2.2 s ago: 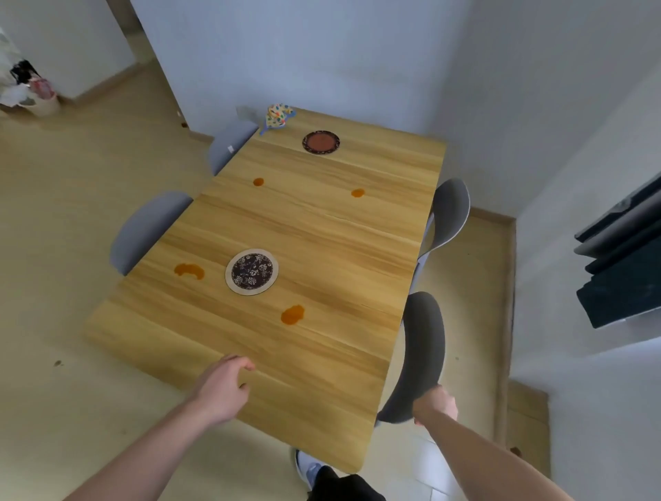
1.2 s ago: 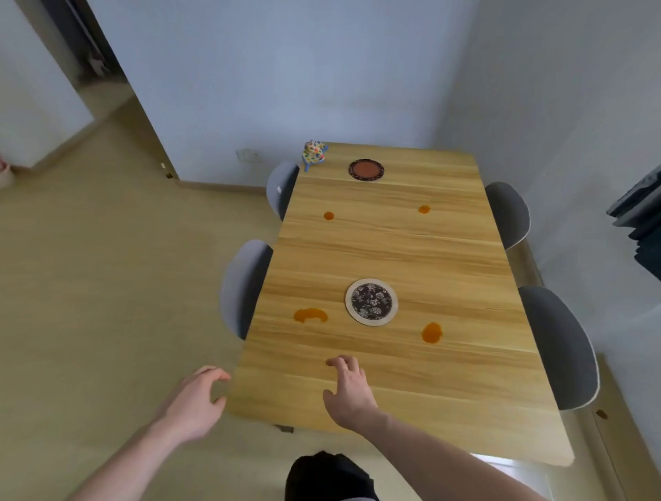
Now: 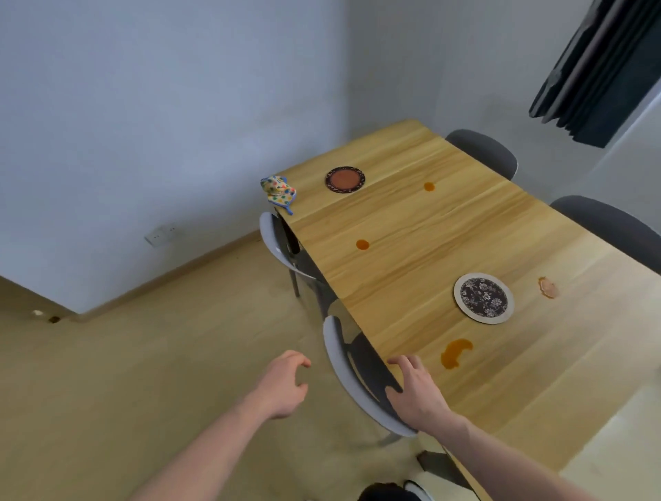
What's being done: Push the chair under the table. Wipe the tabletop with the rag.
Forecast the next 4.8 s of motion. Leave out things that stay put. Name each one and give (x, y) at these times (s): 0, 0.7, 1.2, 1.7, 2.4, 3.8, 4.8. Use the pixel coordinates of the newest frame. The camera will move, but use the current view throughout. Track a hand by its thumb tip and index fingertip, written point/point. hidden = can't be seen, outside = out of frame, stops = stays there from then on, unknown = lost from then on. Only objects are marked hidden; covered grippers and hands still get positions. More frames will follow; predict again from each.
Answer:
polka-dot rag with blue trim: (278, 191) (278, 191) (278, 191) (278, 191) (297, 165) (297, 200) (337, 246)
left hand: (307, 384)/(309, 365) (249, 268)/(256, 258) (260, 213)/(268, 210) (268, 204)/(281, 210) (280, 132)/(280, 122) (257, 175)/(263, 172) (285, 194)/(293, 190)
right hand: (389, 386)/(387, 360) (333, 290)/(340, 274) (344, 253)/(354, 241) (313, 227)/(326, 222) (304, 211)/(317, 206) (283, 200)/(293, 186) (308, 236)/(335, 230)

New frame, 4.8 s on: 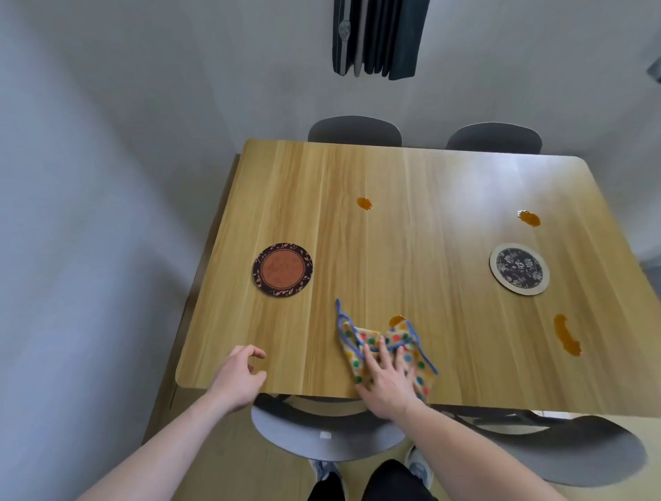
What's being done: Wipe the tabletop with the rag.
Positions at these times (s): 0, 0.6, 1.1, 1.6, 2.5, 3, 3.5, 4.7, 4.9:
polka-dot rag with blue trim: (386, 356) (439, 360) (551, 369) (636, 365) (479, 337) (362, 326) (328, 330) (263, 317) (266, 315)
left hand: (264, 371)/(265, 355) (305, 362)/(307, 349) (406, 345)/(405, 332) (441, 347)/(437, 334) (296, 325)/(298, 303) (257, 288)/(268, 265) (238, 275)/(257, 268) (271, 330)/(264, 299) (296, 323)/(283, 302)
right hand: (355, 385)/(366, 342) (422, 392)/(431, 350) (536, 392)/(545, 354) (611, 369)/(620, 343) (442, 348)/(452, 317) (328, 342)/(335, 309) (319, 351)/(320, 320) (416, 333)/(397, 315) (464, 344)/(444, 323)

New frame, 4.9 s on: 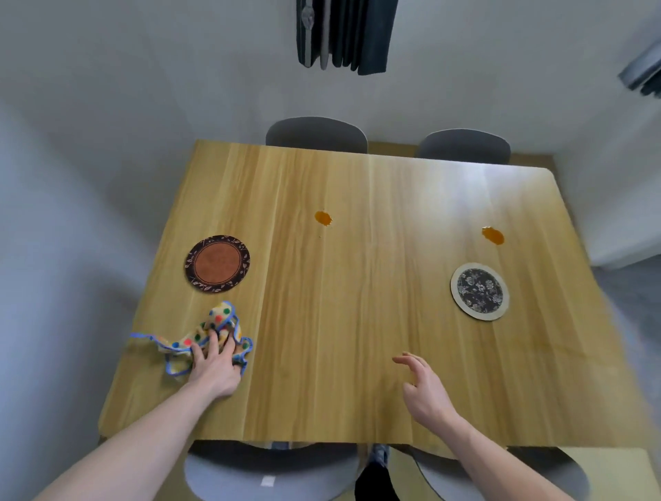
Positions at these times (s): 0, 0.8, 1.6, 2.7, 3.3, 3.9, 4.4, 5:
polka-dot rag with blue trim: (210, 343) (443, 371) (487, 373) (589, 348) (527, 319) (481, 326) (366, 318) (290, 340)
floral trivet with cream rim: (479, 290) (479, 290) (479, 290) (473, 292) (404, 268) (272, 264) (226, 263) (228, 262)
red-brown trivet with dark rim: (217, 263) (217, 263) (217, 263) (217, 263) (217, 263) (217, 263) (217, 263) (197, 259)
left hand: (237, 358)/(224, 332) (452, 381)/(461, 370) (411, 353)/(429, 341) (462, 287)/(451, 277) (386, 274)/(386, 278) (254, 278)/(255, 278) (203, 275)/(195, 270) (209, 267)/(181, 266)
right hand: (412, 385)/(393, 360) (541, 405)/(525, 377) (481, 386)/(488, 354) (562, 339)/(589, 333) (500, 318)/(518, 300) (451, 328)/(471, 312) (340, 326)/(360, 301) (274, 362)/(281, 326)

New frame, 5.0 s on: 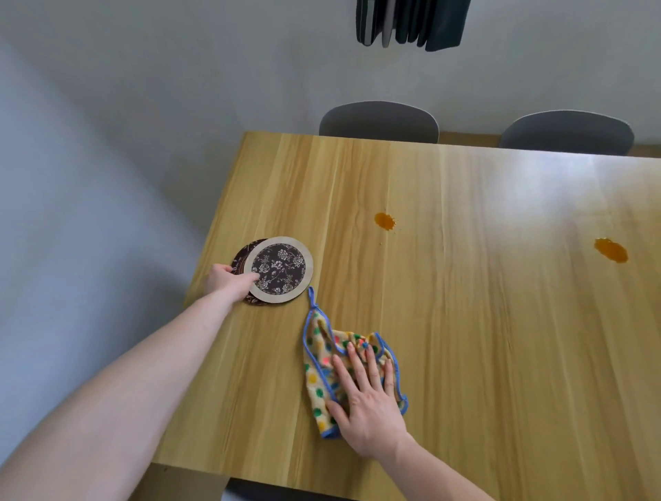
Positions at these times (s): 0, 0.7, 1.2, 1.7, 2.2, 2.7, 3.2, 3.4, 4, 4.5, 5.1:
polka-dot rag with blue trim: (349, 372) (442, 339) (248, 371) (391, 393) (536, 410) outside outside outside outside (568, 332) (577, 329)
floral trivet with cream rim: (279, 269) (249, 254) (187, 248) (235, 292) stops
red-brown trivet with dark rim: (246, 264) (218, 245) (145, 240) (200, 292) (201, 310) stops
left hand: (259, 275)/(229, 271) (224, 266)/(216, 257) (157, 261)/(150, 249) (215, 321)/(192, 315) (381, 390)/(365, 334) (443, 425)/(415, 343) (452, 427)/(416, 341) (450, 426)/(418, 342) (443, 422)/(415, 340) (444, 422)/(417, 339) (375, 326)/(351, 293)
right hand: (329, 398)/(337, 353) (408, 345)/(430, 316) (232, 416)/(215, 366) (376, 428)/(383, 381) (505, 433)/(532, 392) (608, 441)/(647, 420) (638, 456)/outside outside (615, 353)/(646, 333) (538, 356)/(549, 317) (526, 337)/(555, 317)

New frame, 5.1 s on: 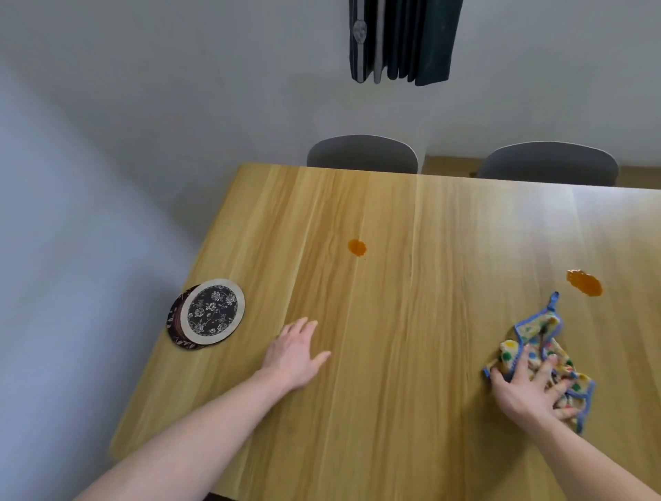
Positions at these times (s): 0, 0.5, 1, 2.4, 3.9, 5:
polka-dot rag with blue trim: (539, 364) (404, 328) (311, 324) (261, 284) (236, 275) (486, 296)
floral trivet with cream rim: (212, 311) (212, 311) (207, 355) (203, 354) (199, 352) (221, 351)
red-brown trivet with dark rim: (179, 321) (179, 317) (172, 348) (162, 348) (154, 341) (193, 343)
left hand: (330, 348)/(313, 316) (229, 333)/(220, 305) (216, 367)/(215, 351) (232, 340)/(188, 294) (236, 338)/(193, 295) (394, 343)/(394, 287)
right hand: (487, 368)/(521, 350) (361, 335)/(391, 311) (282, 351)/(291, 312) (242, 309)/(237, 274) (231, 293)/(220, 271) (469, 316)/(479, 288)

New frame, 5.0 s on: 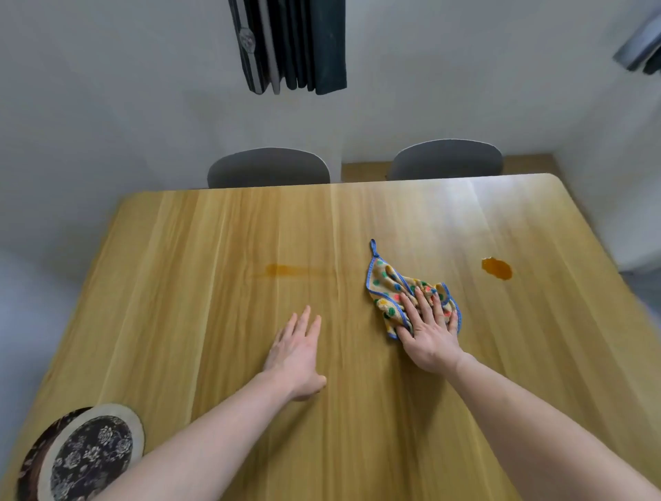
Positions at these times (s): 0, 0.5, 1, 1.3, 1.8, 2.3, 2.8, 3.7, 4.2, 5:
polka-dot rag with blue trim: (411, 300) (504, 299) (589, 291) (589, 281) (457, 262) (585, 263) (448, 247) (547, 266) (436, 276) (407, 282)
left hand: (326, 375)/(317, 311) (373, 371)/(340, 301) (373, 370)/(342, 300) (372, 370)/(341, 300) (373, 369)/(342, 299) (372, 369)/(340, 298) (371, 370)/(339, 299) (367, 369)/(338, 300) (366, 369)/(337, 299) (208, 340)/(174, 300)
right hand: (398, 325)/(403, 292) (489, 320)/(498, 291) (559, 303)/(575, 284) (552, 285)/(577, 275) (437, 281)/(440, 252) (555, 266)/(575, 254) (421, 265)/(428, 240) (513, 275)/(535, 259) (408, 296)/(416, 266) (380, 299)/(383, 269)

